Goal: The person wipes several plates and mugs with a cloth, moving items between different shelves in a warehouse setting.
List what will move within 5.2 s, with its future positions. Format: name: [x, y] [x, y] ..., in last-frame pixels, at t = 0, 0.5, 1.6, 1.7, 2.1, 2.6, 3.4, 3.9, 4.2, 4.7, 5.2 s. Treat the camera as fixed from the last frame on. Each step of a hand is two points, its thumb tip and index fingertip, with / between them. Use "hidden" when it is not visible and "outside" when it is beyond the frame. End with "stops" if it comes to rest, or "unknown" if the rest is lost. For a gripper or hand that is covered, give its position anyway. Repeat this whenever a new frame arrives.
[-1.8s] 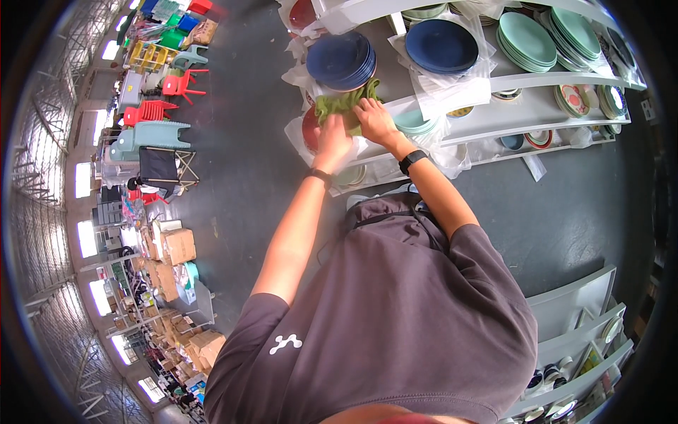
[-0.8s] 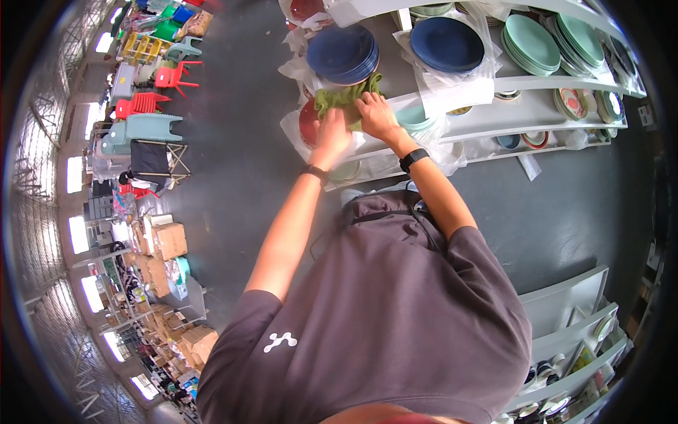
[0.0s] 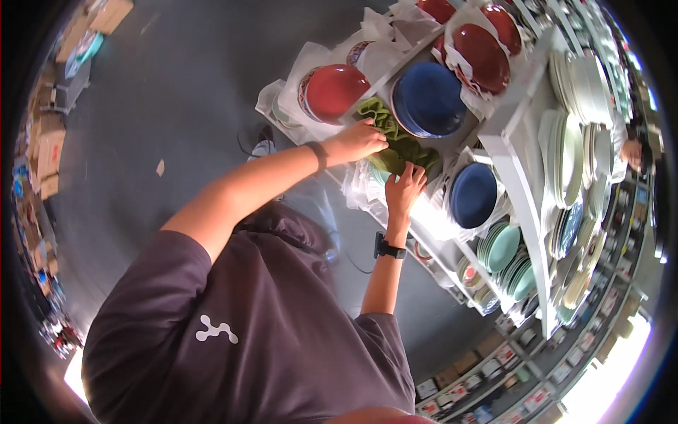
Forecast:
green cloth: [397, 146] [384, 136] [330, 106] [335, 105] [338, 96] [342, 108] [334, 118] [293, 139] [284, 108] [231, 89] [152, 70]
small red plate: [338, 92] [338, 92] [340, 88] [342, 90] [351, 99] [346, 94] [339, 88] stops
left hand: [374, 151]/[381, 147] [358, 130]/[364, 124] [313, 88]/[315, 79] [320, 91]/[323, 83] [320, 103]/[331, 84] [320, 103]/[329, 84] [322, 95]/[328, 80] [276, 100]/[285, 104] [267, 97]/[270, 94] [211, 69]/[209, 71] [133, 49]/[136, 54]
right hand: [397, 176]/[407, 163] [391, 160]/[394, 148] [346, 100]/[358, 107] [346, 93]/[361, 104] [328, 97]/[343, 93] [331, 112]/[343, 105] [327, 123]/[337, 114] [326, 147]/[314, 129] [316, 109]/[303, 93] [249, 96]/[252, 86] [179, 73]/[186, 66]

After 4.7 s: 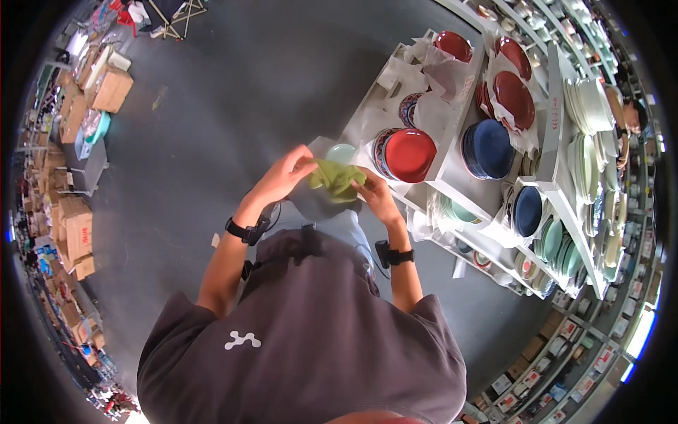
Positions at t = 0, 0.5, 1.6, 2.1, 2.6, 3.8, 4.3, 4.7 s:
green cloth: [336, 178] [237, 167] [245, 47] [276, 20] outside outside [418, 24] [444, 66]
left hand: [316, 164]/[309, 164] [209, 147]/[212, 151] [227, 48]/[223, 46] [253, 14]/outside outside outside [425, 3]/[425, 8] [439, 45]/[438, 49]
right hand: [352, 181]/[349, 170] [272, 167]/[271, 158] [284, 37]/[279, 40] [311, 20]/[314, 22] [353, 7]/outside outside/[402, 1] [421, 25]/[426, 35] [440, 60]/[445, 72]

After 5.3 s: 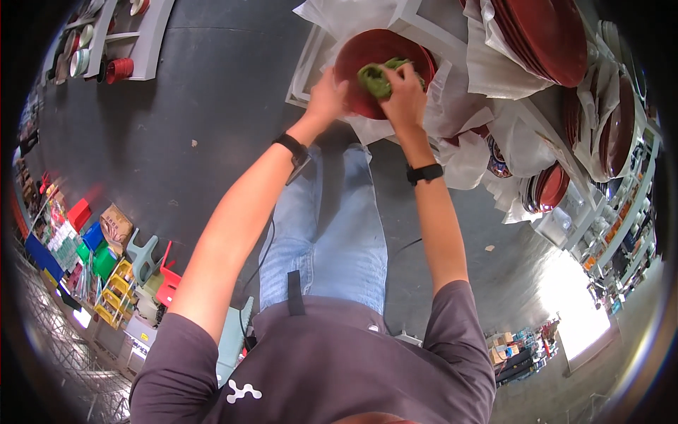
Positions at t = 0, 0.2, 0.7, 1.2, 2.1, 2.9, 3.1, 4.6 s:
green cloth: [383, 77] [378, 71] [373, 45] [348, 65] [385, 85] [416, 174] [414, 193] [460, 335]
large dark red plate: [379, 72] [378, 73] [379, 74] [381, 70] [382, 69] [390, 81] stops
left hand: [347, 81]/[341, 67] [345, 80]/[340, 67] [345, 84]/[341, 74] [339, 90]/[339, 69] [347, 87]/[342, 76] [331, 101]/[330, 103] [359, 148]/[363, 146] [464, 333]/[467, 335]
right hand: [382, 89]/[381, 68] [375, 83]/[375, 62] [364, 58]/[371, 39] [336, 79]/[345, 61] [369, 104]/[381, 80] [423, 179]/[416, 151] [441, 197]/[424, 173] [452, 339]/[456, 334]

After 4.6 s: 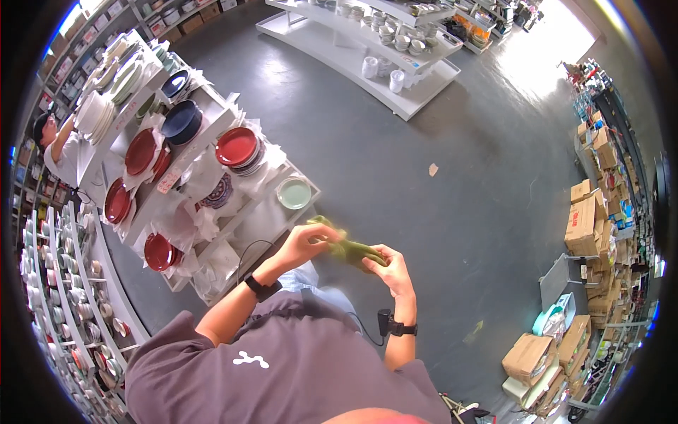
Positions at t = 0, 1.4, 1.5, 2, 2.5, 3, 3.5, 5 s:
green cloth: [349, 249] [405, 67] [401, 57] [380, 43] [382, 11] [389, 20] [392, 27] [404, 28]
left hand: [329, 246]/[335, 241] [396, 60]/[396, 60] [392, 49]/[392, 49] [370, 30]/[369, 34] [368, 5]/[368, 8] [366, 4]/[367, 6] [298, 61]/[299, 64] [294, 54]/[295, 57]
right hand: [363, 260]/[364, 252] [415, 74]/[411, 72] [412, 66]/[407, 65] [398, 52]/[392, 49] [402, 17]/[401, 15] [386, 21]/[392, 20] [384, 25]/[392, 22] [398, 23]/[407, 25]

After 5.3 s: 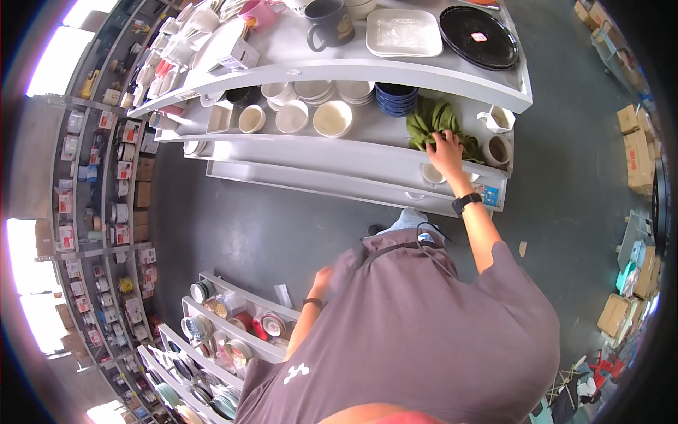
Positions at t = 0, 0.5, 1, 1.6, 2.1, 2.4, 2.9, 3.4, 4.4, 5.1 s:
green cloth: [439, 126] [428, 129] [399, 149] [299, 253] [240, 217] [217, 213] [199, 197] [176, 173] [194, 126] [194, 126]
left hand: [333, 269]/[335, 268] [337, 265]/[339, 264] [302, 259]/[306, 255] [291, 263]/[293, 255] [230, 246]/[228, 234] [203, 236]/[201, 224] [188, 208]/[186, 202] [168, 185]/[170, 183] [166, 176]/[167, 180] [160, 175]/[166, 170]
right hand: [427, 145]/[433, 133] [410, 141]/[415, 132] [394, 145]/[396, 145] [282, 250]/[287, 249] [249, 213]/[248, 209] [222, 209]/[224, 203] [201, 199]/[199, 196] [173, 173]/[174, 165] [202, 115]/[213, 102] [175, 173]/[179, 168]

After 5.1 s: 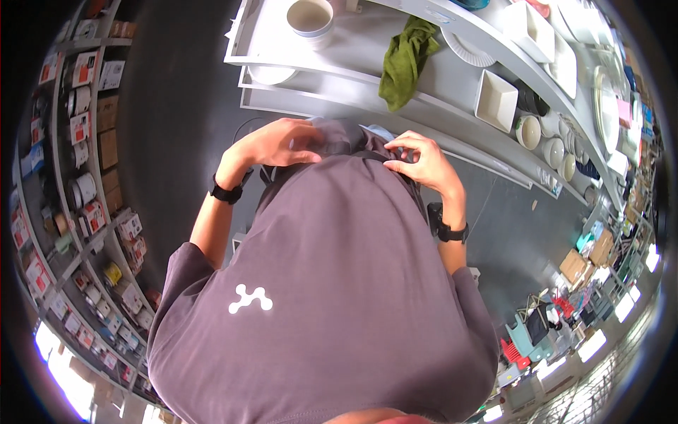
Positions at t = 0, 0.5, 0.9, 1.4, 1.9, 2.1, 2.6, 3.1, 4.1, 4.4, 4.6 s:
left hand: [320, 160]/[318, 142] [279, 149]/[280, 147] [235, 224]/[240, 227] [250, 207]/[250, 208] [242, 132]/[243, 130] [299, 89]/[305, 91] [391, 84]/[401, 60] [386, 76]/[398, 59] [378, 75]/[390, 61] stops
right hand: [386, 163]/[389, 150] [408, 178]/[407, 177] [387, 188]/[386, 189] [390, 148]/[386, 149] [393, 71]/[405, 56] [387, 70]/[392, 58] [401, 66]/[413, 54] stops

